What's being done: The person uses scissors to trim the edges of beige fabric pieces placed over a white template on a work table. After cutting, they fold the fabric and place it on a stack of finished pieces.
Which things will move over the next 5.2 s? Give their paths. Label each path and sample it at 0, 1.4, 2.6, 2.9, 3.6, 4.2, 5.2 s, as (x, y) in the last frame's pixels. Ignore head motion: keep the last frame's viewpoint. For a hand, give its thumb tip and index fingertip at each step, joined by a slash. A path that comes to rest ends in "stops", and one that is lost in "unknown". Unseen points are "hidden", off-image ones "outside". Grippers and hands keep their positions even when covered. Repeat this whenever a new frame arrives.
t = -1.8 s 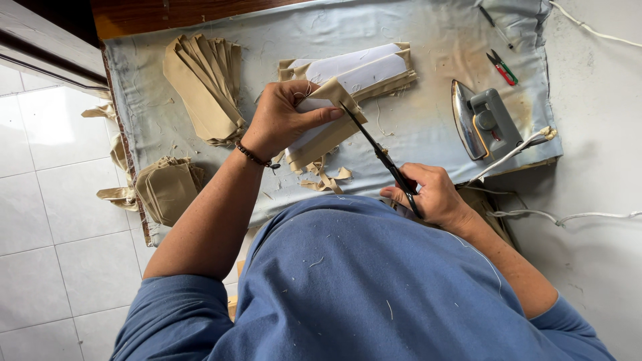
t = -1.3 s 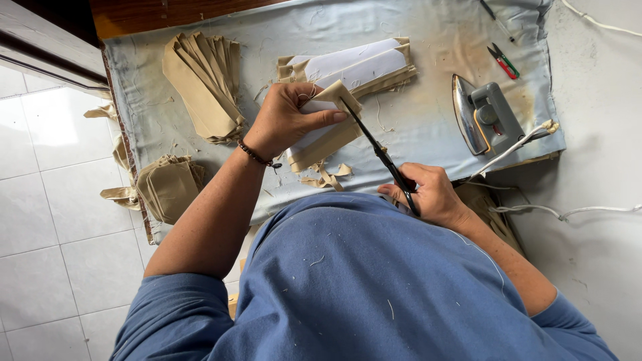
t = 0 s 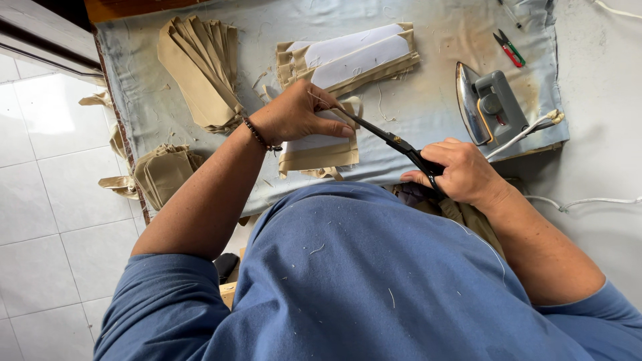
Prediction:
large black scissors: (399, 144) (359, 143) (354, 147) (367, 148) (366, 137) (366, 138) (392, 120)
beige fabric piece with white interfacing: (321, 138) (306, 114) (305, 127) (307, 139) (309, 131) (314, 130) (322, 121)
left hand: (352, 134)/(346, 124) (316, 100)/(303, 95) (321, 109)/(312, 108) (327, 127)/(319, 124) (325, 119)/(321, 118) (316, 108)/(318, 114) (306, 94)/(312, 98)
right hand: (404, 174)/(432, 170) (373, 175)/(389, 169) (370, 171)/(389, 173) (387, 180)/(405, 168) (389, 166)/(412, 162) (382, 168)/(406, 164) (386, 142)/(407, 151)

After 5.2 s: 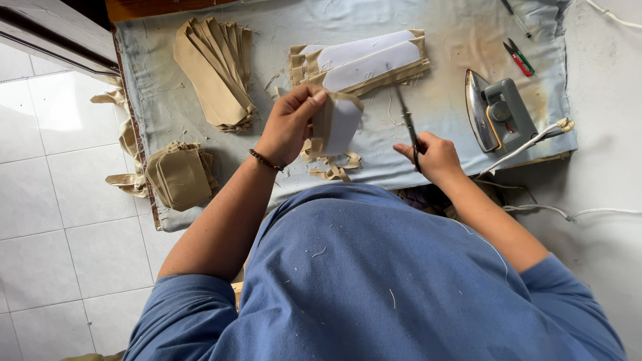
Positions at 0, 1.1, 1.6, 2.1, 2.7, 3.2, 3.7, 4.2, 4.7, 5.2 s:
large black scissors: (409, 122) (383, 135) stops
beige fabric piece with white interfacing: (337, 122) (327, 132) (328, 111) (335, 139) (328, 137) (333, 138) (341, 81) (330, 76) (384, 91) (328, 101)
left hand: (323, 95)/(328, 99) (318, 128)/(313, 102) (327, 125)/(324, 113) (309, 117)/(325, 115) (302, 136)/(313, 97) (325, 157)/(316, 91) (318, 120)/(308, 92) (332, 117)/(341, 119) (358, 158)/(340, 144) (323, 118)/(306, 80)
right hand: (397, 145)/(417, 156) (341, 132)/(339, 122) (336, 114)/(341, 108) (339, 116)/(343, 111) (330, 113)/(337, 113) (333, 143)/(341, 132) (335, 129)/(343, 123) (350, 83)/(351, 77) (415, 45)/(416, 37) (362, 102)/(365, 92)

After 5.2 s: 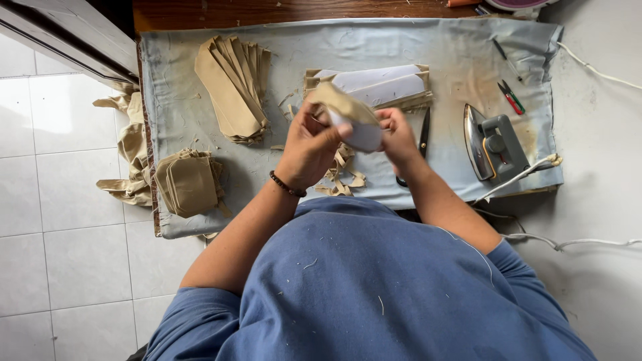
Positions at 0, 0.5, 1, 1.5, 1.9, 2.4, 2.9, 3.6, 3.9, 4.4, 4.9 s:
beige fabric piece with white interfacing: (349, 118) (339, 122) (345, 141) (357, 116) (344, 125) (335, 118) (318, 121) (340, 118) (359, 123) (352, 119) (347, 118)
left hand: (353, 131)/(339, 96) (351, 118)/(334, 113) (360, 147)/(348, 136) (336, 120)/(325, 115) (340, 108)/(327, 111) (304, 109)/(302, 89) (267, 95)/(273, 81) (297, 116)/(287, 95) (308, 133)/(306, 95) (291, 111)/(296, 100) (289, 101)/(292, 98)
right hand: (376, 123)/(379, 114) (355, 119)/(357, 112) (354, 124)/(346, 129) (349, 134)/(357, 134) (352, 141)/(352, 144) (337, 149)/(348, 137) (355, 156)/(367, 135) (397, 120)/(402, 115) (421, 110)/(410, 114) (405, 113)/(413, 107) (402, 117)/(407, 113)

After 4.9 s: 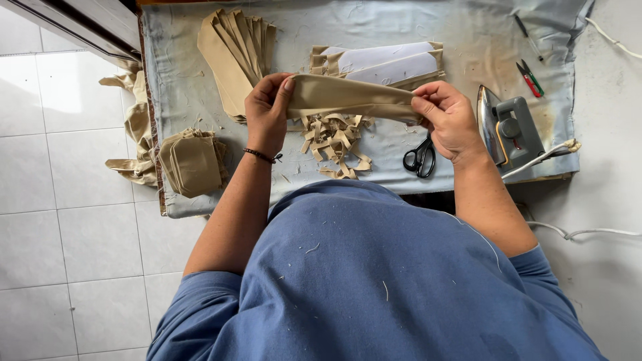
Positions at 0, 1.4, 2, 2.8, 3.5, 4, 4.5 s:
beige fabric piece with white interfacing: (351, 98) (356, 122) (347, 108) (361, 118) (362, 124) (373, 116) (382, 103)
left hand: (291, 80)/(294, 76) (358, 99)/(360, 96) (336, 76)/(339, 75) (368, 97)/(365, 90) (363, 93)/(363, 92) (369, 110)/(366, 101) (331, 107)/(326, 101)
right hand: (409, 98)/(414, 93) (368, 108)/(372, 103) (400, 94)/(412, 67) (380, 93)/(382, 90) (377, 94)/(379, 96) (372, 98)/(376, 98) (450, 66)/(450, 65)

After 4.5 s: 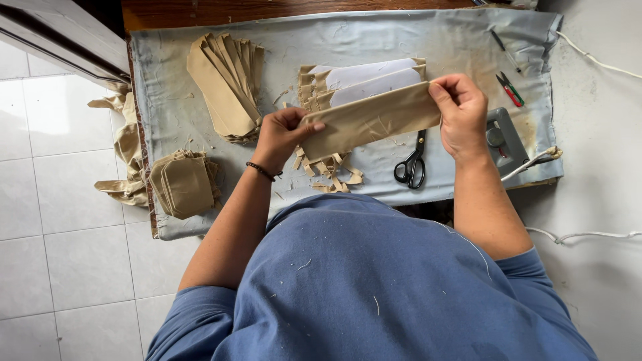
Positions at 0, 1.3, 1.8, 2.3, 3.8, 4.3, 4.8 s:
beige fabric piece with white interfacing: (369, 119) (358, 120) (342, 121) (333, 146) (294, 133) (292, 129) (246, 154)
left hand: (320, 125)/(315, 120) (298, 102)/(296, 82) (324, 128)/(339, 103) (340, 113)/(338, 110) (269, 105)/(278, 103) (258, 105)/(262, 107) (244, 128)/(247, 132)
right hand: (432, 83)/(432, 81) (431, 93)/(429, 100) (350, 150)/(368, 106) (358, 113)/(365, 100) (396, 95)/(399, 98) (379, 99)/(387, 100) (351, 122)/(358, 116)

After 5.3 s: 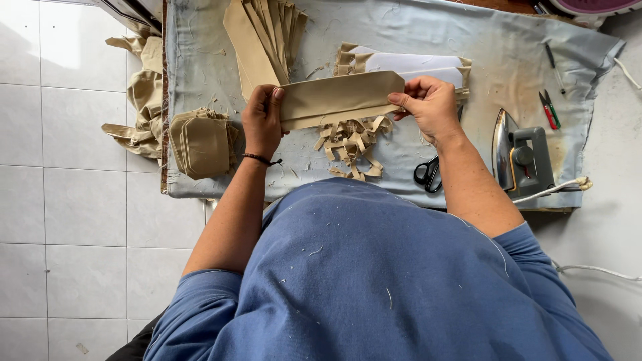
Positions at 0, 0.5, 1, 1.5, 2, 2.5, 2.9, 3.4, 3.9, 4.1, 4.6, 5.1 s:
large black scissors: (437, 163) (437, 163) (437, 163) (437, 163) (397, 132) (444, 105) (522, 69) (446, 153) (442, 158) (445, 160) (454, 162) (454, 161)
beige fabric piece with white interfacing: (339, 99) (322, 82) (218, 26) (266, 56) stops
beige fabric piece with white interfacing: (419, 76) (419, 76) (419, 76) (419, 76) (342, 82) (356, 80) (383, 111) (374, 110) (374, 119) (372, 120) (378, 119) (380, 121)
left hand: (274, 89)/(280, 92) (251, 91)/(257, 100) (246, 75)/(241, 72) (247, 98)/(234, 90) (348, 85)/(345, 71) (358, 90)/(366, 63) (389, 102)/(386, 95) (392, 94)/(381, 78) (386, 105)/(374, 92) (385, 108)/(374, 97) (393, 106)/(382, 96) (395, 115)/(382, 92)
right hand: (389, 91)/(399, 89) (412, 69)/(413, 67) (398, 100)/(399, 100) (389, 139)/(394, 137) (380, 166)/(393, 158) (399, 141)/(415, 136) (400, 104)/(433, 98) (421, 197)/(427, 175) (427, 192)/(442, 185) (431, 192)/(449, 190) (434, 193)/(455, 191) (430, 191)/(450, 189)

